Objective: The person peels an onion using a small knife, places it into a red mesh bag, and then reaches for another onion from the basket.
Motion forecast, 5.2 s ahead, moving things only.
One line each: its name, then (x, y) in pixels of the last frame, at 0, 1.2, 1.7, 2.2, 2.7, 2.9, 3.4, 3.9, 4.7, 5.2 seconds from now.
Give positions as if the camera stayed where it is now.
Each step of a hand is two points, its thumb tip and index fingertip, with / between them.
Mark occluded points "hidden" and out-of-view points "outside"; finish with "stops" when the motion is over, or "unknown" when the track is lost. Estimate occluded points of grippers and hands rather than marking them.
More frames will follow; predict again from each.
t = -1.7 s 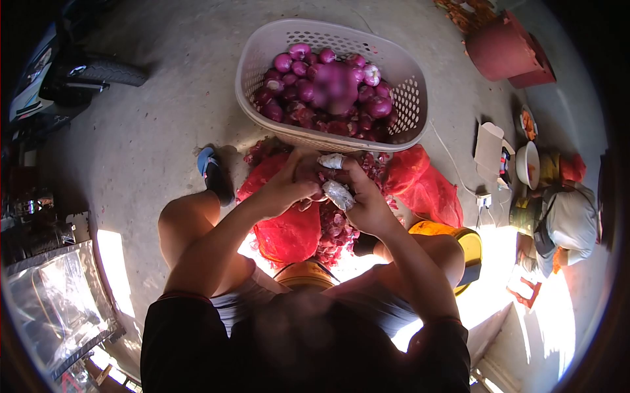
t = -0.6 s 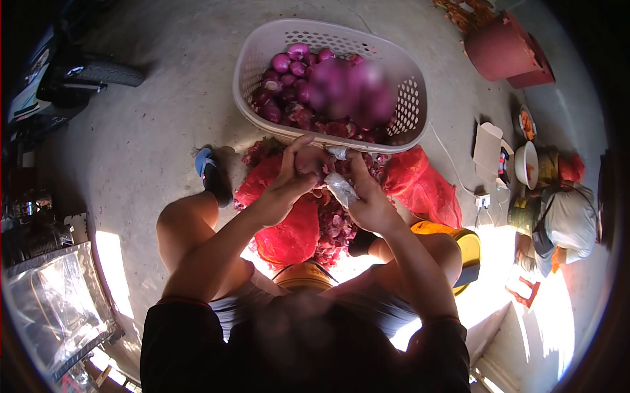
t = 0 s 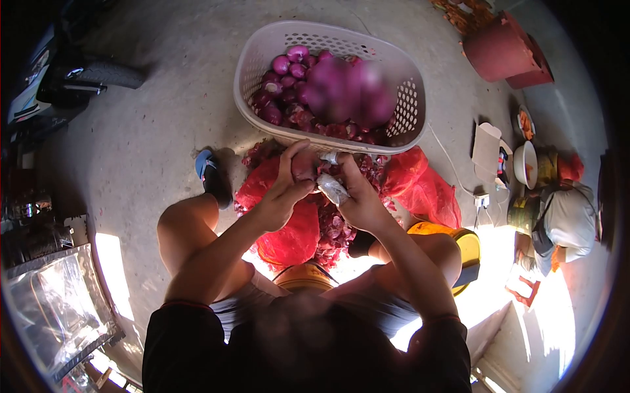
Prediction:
red onion: (306, 165) (311, 170) (305, 175) (298, 173) (297, 174) (296, 175) (293, 176) (290, 180) (293, 183) (304, 180)
small knife: (330, 168) (351, 154) (342, 172) (326, 178) (324, 180) (326, 178) (321, 176) (312, 179) (313, 176) (329, 167)
left hand: (309, 184)/(307, 142) (305, 180)/(314, 144) (303, 172)/(313, 146) (281, 157)/(310, 149) (280, 155)/(308, 149) (278, 157)/(309, 150) (281, 152)/(312, 151) (280, 154)/(309, 154) (277, 158)/(304, 157) (301, 178)/(309, 151)
right hand: (323, 184)/(327, 157) (358, 164)/(352, 153) (345, 197)/(340, 159) (319, 201)/(331, 155) (318, 204)/(324, 160) (317, 198)/(329, 153) (317, 202)/(321, 159) (316, 200)/(313, 164) (313, 191)/(313, 170) (327, 183)/(325, 162)

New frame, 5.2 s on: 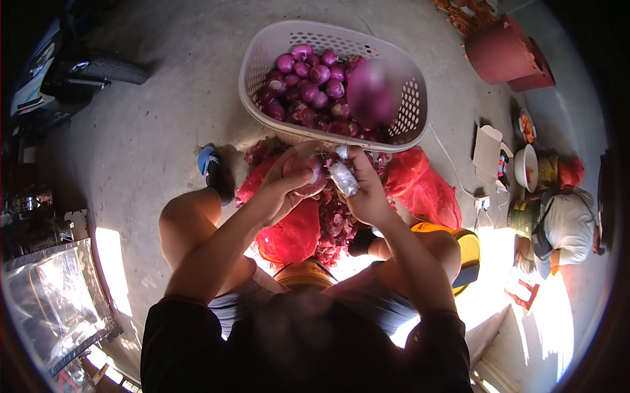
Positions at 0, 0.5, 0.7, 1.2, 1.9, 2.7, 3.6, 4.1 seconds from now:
red onion: (308, 173) (313, 169) (308, 162) (305, 166) (302, 161) (304, 158) (307, 164) (303, 160)
small knife: (333, 160) (345, 151) (348, 157) (340, 166) (337, 164) (341, 142) (335, 164) (341, 159)
left hand: (306, 170)/(313, 145) (304, 162)/(313, 143) (301, 157)/(306, 138) (319, 192)/(311, 139) (312, 183)/(308, 132) (314, 180)/(305, 129) (318, 190)/(314, 138) (319, 187)/(309, 134)
right hand: (330, 176)/(328, 155) (348, 168)/(346, 145) (346, 176)/(346, 145) (344, 191)/(344, 149) (338, 184)/(338, 149) (349, 167)/(350, 136) (333, 184)/(332, 171) (341, 179)/(341, 158)

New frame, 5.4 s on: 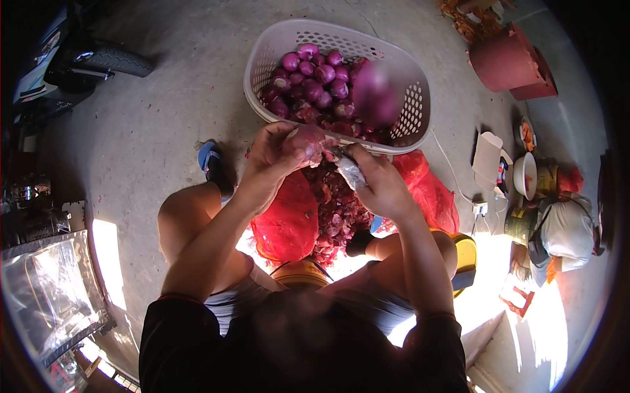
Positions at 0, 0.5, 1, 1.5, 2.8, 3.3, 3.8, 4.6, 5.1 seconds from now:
red onion: (305, 146) (305, 150) (306, 149) (298, 142) (303, 150) (302, 148) (300, 149) (292, 152) (294, 154)
small knife: (337, 152) (330, 155) (329, 157) (335, 147) (327, 163) (327, 160) (334, 152) (320, 167) (322, 167)
left hand: (300, 149)/(295, 126) (297, 148)/(303, 130) (280, 134)/(314, 134) (269, 129)/(307, 128) (277, 131)/(313, 133) (274, 131)/(313, 134) (272, 131)/(310, 137) (265, 129)/(305, 132) (280, 139)/(304, 136)
right hand: (352, 181)/(347, 151) (343, 184)/(339, 155) (337, 185)/(339, 156) (350, 177)/(346, 143) (336, 185)/(334, 152) (336, 180)/(332, 152) (338, 172)/(337, 143) (330, 190)/(327, 153) (332, 191)/(329, 155)

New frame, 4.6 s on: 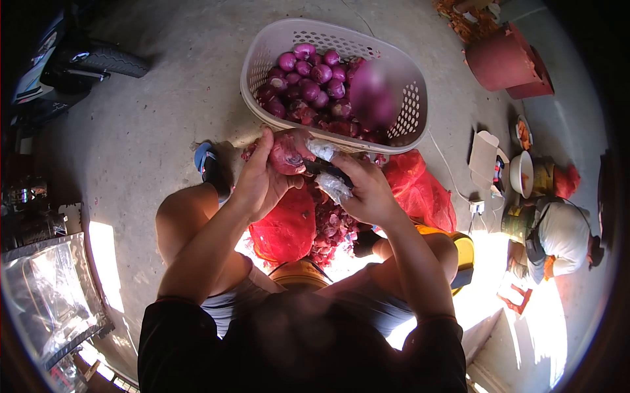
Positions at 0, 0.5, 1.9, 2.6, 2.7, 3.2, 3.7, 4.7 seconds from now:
red onion: (290, 152) (292, 155) (291, 161) (284, 164) (286, 164) (287, 163) (291, 168) (291, 160)
small knife: (319, 167) (321, 167) (340, 163) (325, 173) (325, 172) (342, 150) (319, 163) (332, 148)
left hand: (262, 129)/(303, 132) (278, 139)/(302, 136) (295, 173)/(292, 141) (310, 186)/(286, 147) (312, 190)/(289, 151) (311, 191)/(282, 150) (310, 188)/(296, 154) (296, 183)/(284, 132)
right hand: (328, 190)/(326, 154) (330, 192)/(328, 155) (345, 182)/(341, 155) (328, 200)/(329, 155) (327, 197)/(330, 155) (340, 173)/(340, 140) (322, 188)/(324, 151) (335, 177)/(336, 141)

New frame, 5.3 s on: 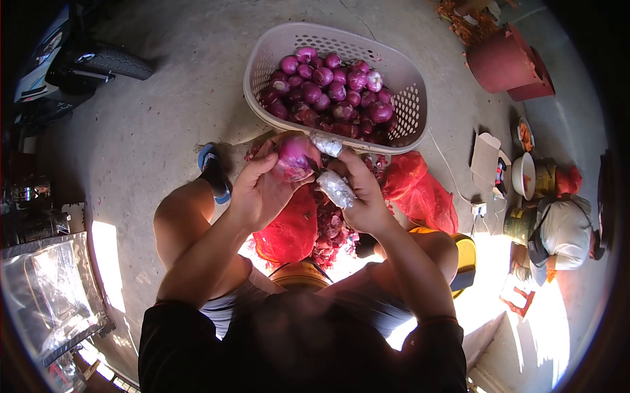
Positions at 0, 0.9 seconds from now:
right hand: (325, 191)/(327, 148) (327, 175)/(323, 144)

